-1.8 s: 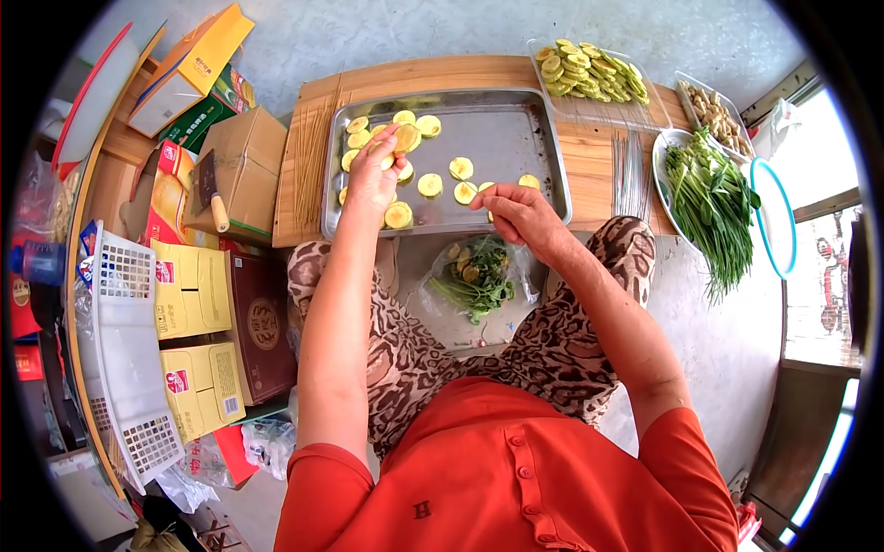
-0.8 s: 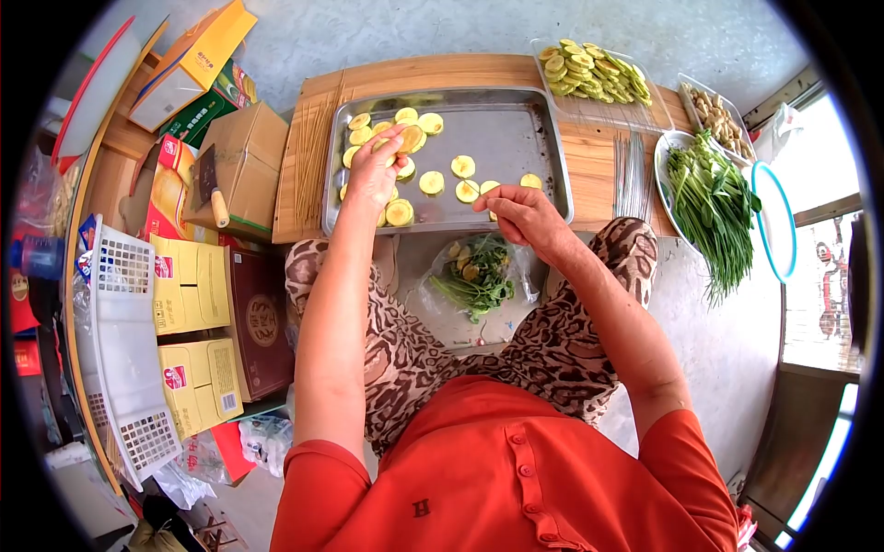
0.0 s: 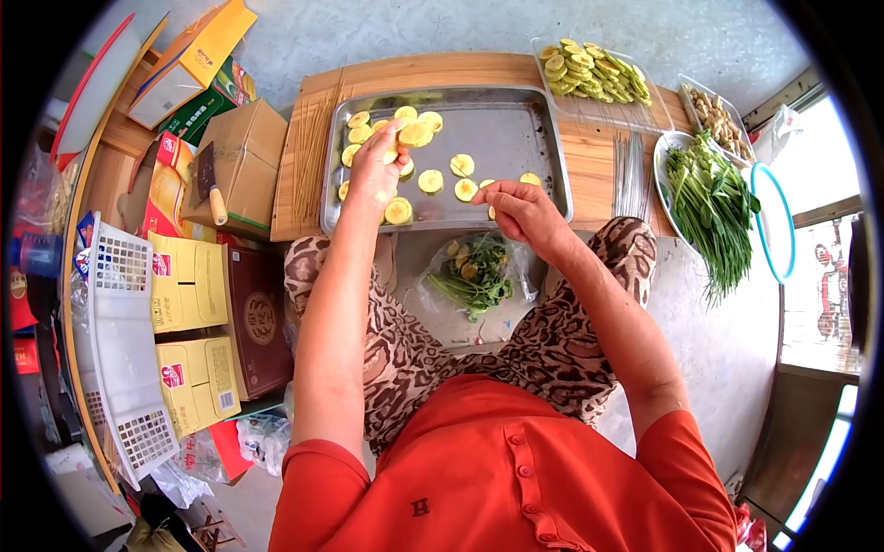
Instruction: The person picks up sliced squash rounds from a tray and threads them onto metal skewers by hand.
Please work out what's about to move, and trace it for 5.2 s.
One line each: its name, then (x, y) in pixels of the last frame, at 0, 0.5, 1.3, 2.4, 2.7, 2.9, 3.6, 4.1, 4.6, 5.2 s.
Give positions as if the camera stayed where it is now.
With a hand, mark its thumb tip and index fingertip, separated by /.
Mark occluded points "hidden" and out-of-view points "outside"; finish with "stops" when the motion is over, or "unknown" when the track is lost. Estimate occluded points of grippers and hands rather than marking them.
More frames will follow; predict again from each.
thin metal skewer: (461, 178) (456, 168) (446, 171) (448, 170) (450, 171) (453, 168) (458, 165) (456, 136) (436, 153) (423, 167)
yellow squash round: (414, 132) (413, 120) (397, 118) (404, 119) (407, 120) (421, 125) (430, 127) (459, 140) (446, 168) (441, 183)
yellow squash round: hidden (403, 143) (392, 140) (399, 141) (402, 142) (414, 145) (422, 147) (447, 158) (393, 141) (390, 140)
left hand: (391, 129)/(401, 123) (386, 113)/(416, 108) (369, 112)/(400, 104) (377, 112)/(409, 105) (382, 112)/(412, 105) (395, 115)/(428, 113) (407, 116)/(438, 115) (437, 125)/(466, 130) (366, 128)/(398, 113) (361, 128)/(391, 115)
right hand: (491, 196)/(478, 207) (487, 189)/(472, 199) (482, 192)/(465, 202) (480, 192)/(465, 203) (480, 191)/(465, 202) (481, 189)/(467, 200) (479, 185)/(465, 193) (478, 169)/(464, 178) (479, 191)/(466, 204) (473, 202)/(461, 216)

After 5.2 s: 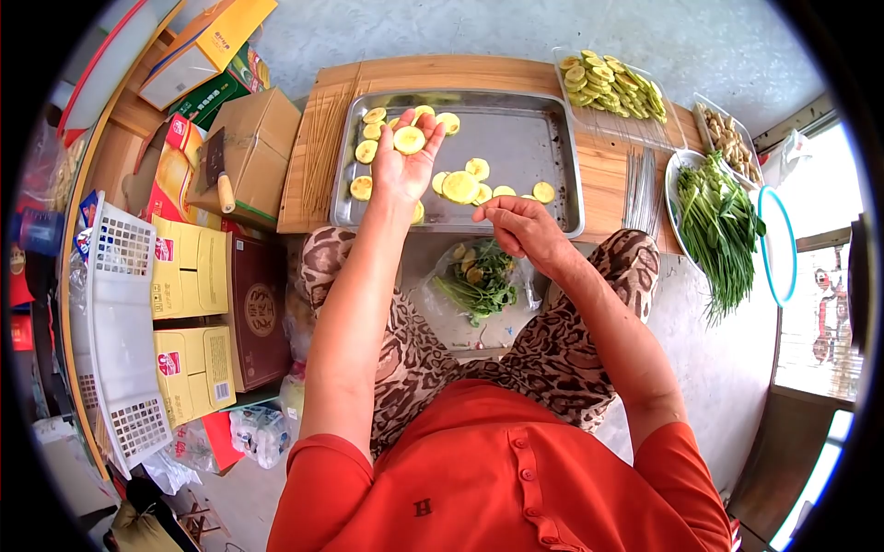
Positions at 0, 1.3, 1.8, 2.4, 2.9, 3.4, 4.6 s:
thin metal skewer: (443, 170) (445, 171) (444, 166) (444, 163) (445, 157) (450, 185) (532, 140)
yellow squash round: (460, 188) (460, 186) (458, 181) (456, 176) (455, 168) (438, 167) (537, 154)
yellow squash round: (409, 139) (415, 143) (424, 145) (430, 146) (434, 144) (416, 145) (525, 123)
left hand: (381, 125)/(412, 114) (392, 129)/(425, 127) (401, 130)/(437, 127) (408, 130)/(445, 129) (410, 127)/(451, 125) (394, 132)/(429, 130) (392, 208)/(389, 199)
right hand: (491, 210)/(478, 223) (489, 210)/(476, 221) (486, 206)/(474, 218) (481, 202)/(470, 213) (479, 196)/(468, 207) (475, 202)/(464, 213) (548, 178)/(535, 185)

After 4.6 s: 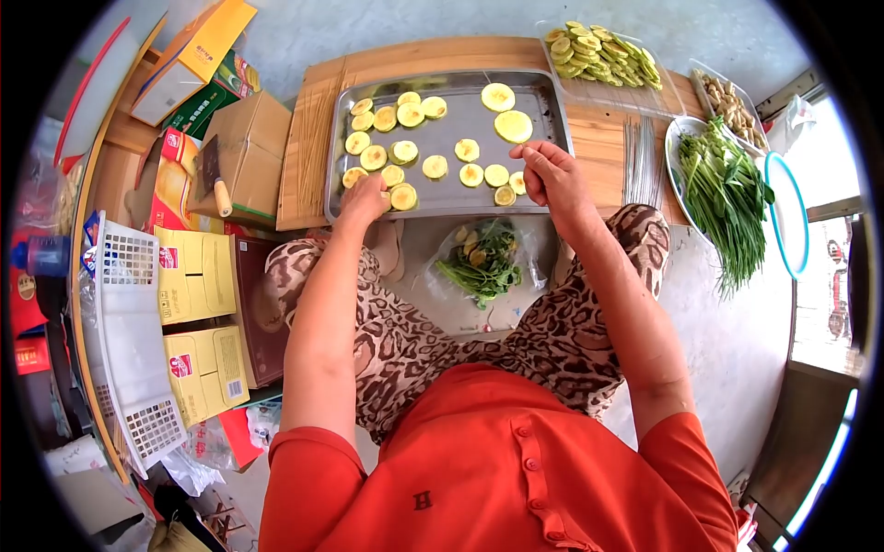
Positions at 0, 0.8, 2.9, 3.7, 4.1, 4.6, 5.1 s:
thin metal skewer: (507, 113) (432, 148) (421, 159) (423, 147) stops
yellow squash round: (514, 127) (446, 161) (436, 171) (436, 161) stops
yellow squash round: (497, 97) (419, 135) (410, 147) (412, 136) stops
yellow squash round: hidden (369, 109) (366, 108) (386, 109) stops
left hand: (383, 197)/(380, 188) (349, 104)/(369, 96) (347, 107)/(364, 100) (368, 107)/(385, 99) (372, 105)/(392, 93) (373, 106)/(399, 96) (377, 108)/(400, 97)
right hand: (528, 150)/(515, 160) (471, 179)/(460, 194) (460, 189)/(450, 204) (459, 181)/(448, 197) (458, 175)/(447, 189) (451, 177)/(443, 190) (450, 179)/(445, 194)

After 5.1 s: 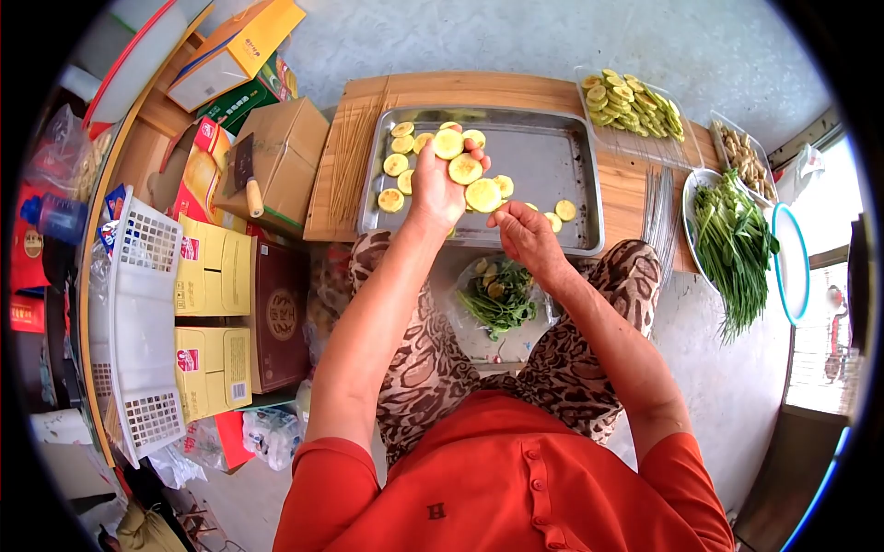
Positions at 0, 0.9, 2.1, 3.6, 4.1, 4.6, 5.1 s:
thin metal skewer: (474, 182) (470, 179) (550, 171) hidden hidden hidden hidden
yellow squash round: (483, 195) (479, 191) (525, 143) hidden hidden hidden hidden
yellow squash round: (466, 168) (460, 167) (503, 122) hidden hidden hidden hidden
yellow squash round: (447, 144) (441, 142) (481, 105) hidden hidden hidden hidden
thin metal skewer: hidden hidden hidden hidden hidden (667, 214) (511, 219)
left hand: (437, 137)/(460, 130) (429, 136)/(452, 129) (413, 134)/(437, 135) (465, 140)/(478, 141) (479, 144)/(490, 149) (467, 144)/(480, 148) (475, 150)/(491, 159)
right hand: (499, 215)/(492, 228) (498, 213)/(486, 220) (582, 206)/(571, 212) (665, 244)/(667, 248) (661, 245)/(661, 248) (669, 236)/(667, 240) (529, 271)/(524, 260)

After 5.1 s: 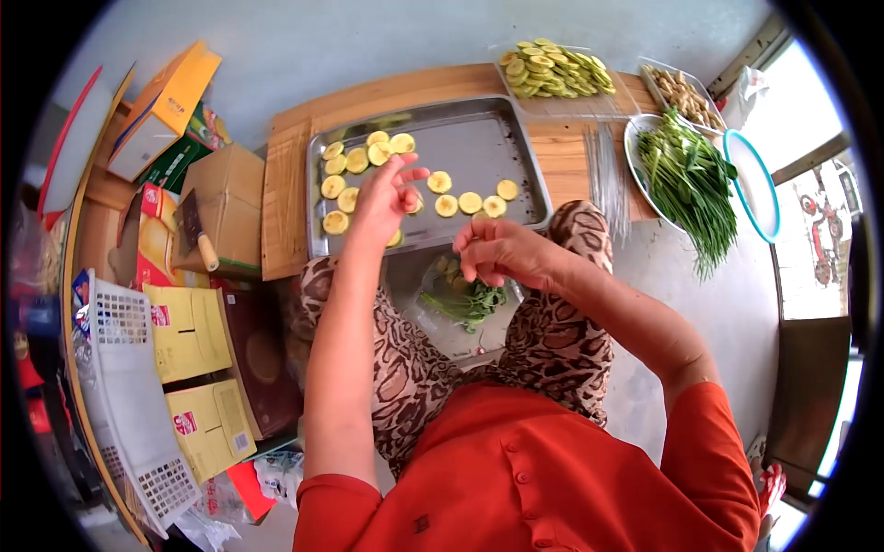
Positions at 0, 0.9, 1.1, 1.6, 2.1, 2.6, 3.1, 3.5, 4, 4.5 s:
thin metal skewer: (439, 214) (441, 174) (439, 175) (418, 186) (406, 201) (406, 201) (407, 201) (407, 200) (409, 200) (406, 190)
yellow squash round: hidden (376, 211) (373, 209) (352, 161) (350, 162) (350, 161) (352, 161) (353, 160) (356, 159) (373, 159)
left hand: (395, 156)/(413, 160) (397, 237)/(382, 222) (396, 239)/(385, 218) (334, 157)/(348, 150) (332, 163)/(348, 155) (334, 163)/(354, 152) (334, 163)/(353, 151) (335, 163)/(353, 151) (338, 161)/(357, 150) (355, 159)/(377, 150)
right hand: (469, 260)/(463, 251) (471, 186)/(468, 193) (467, 191)/(465, 198) (458, 198)/(449, 211) (447, 212)/(437, 223) unknown

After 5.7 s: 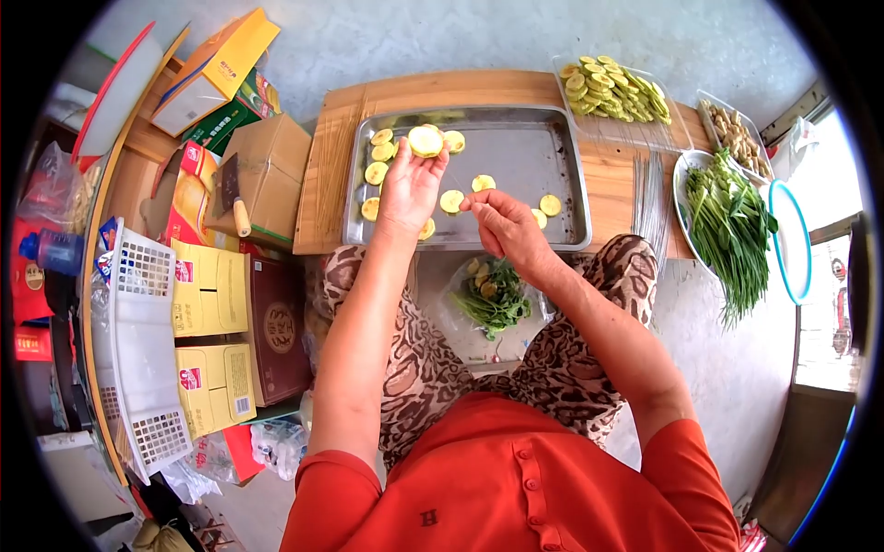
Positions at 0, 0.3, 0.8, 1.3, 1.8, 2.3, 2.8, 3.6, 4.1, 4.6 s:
thin metal skewer: (447, 181) (438, 194) (442, 199) (443, 199) (449, 185) (456, 153) (476, 147) (481, 157) (457, 167) (449, 176)
yellow squash round: (425, 141) (395, 138) (390, 140) (392, 141) (415, 143) (461, 161) (486, 163) (490, 173) (472, 185) (465, 192)
yellow squash round: (425, 186) (425, 186) (425, 186) (425, 186) (426, 185) (426, 185) (427, 184) (422, 166) (410, 152) (410, 151)
left hand: (400, 139)/(428, 131) (367, 138)/(394, 129) (362, 142)/(392, 130) (368, 141)/(397, 132) (391, 141)/(419, 135) (440, 152)/(470, 147) (434, 196)/(423, 188) (415, 163)/(422, 168) (400, 156)/(406, 146) (395, 156)/(404, 143)
right hand: (477, 206)/(465, 213) (473, 222)/(462, 229) (477, 219)/(464, 228) (477, 219)/(464, 228) (480, 212)/(467, 220) (485, 188)/(475, 198) (506, 191)/(495, 201) (511, 200)/(501, 210) (497, 211)/(488, 222) (492, 219)/(482, 227)

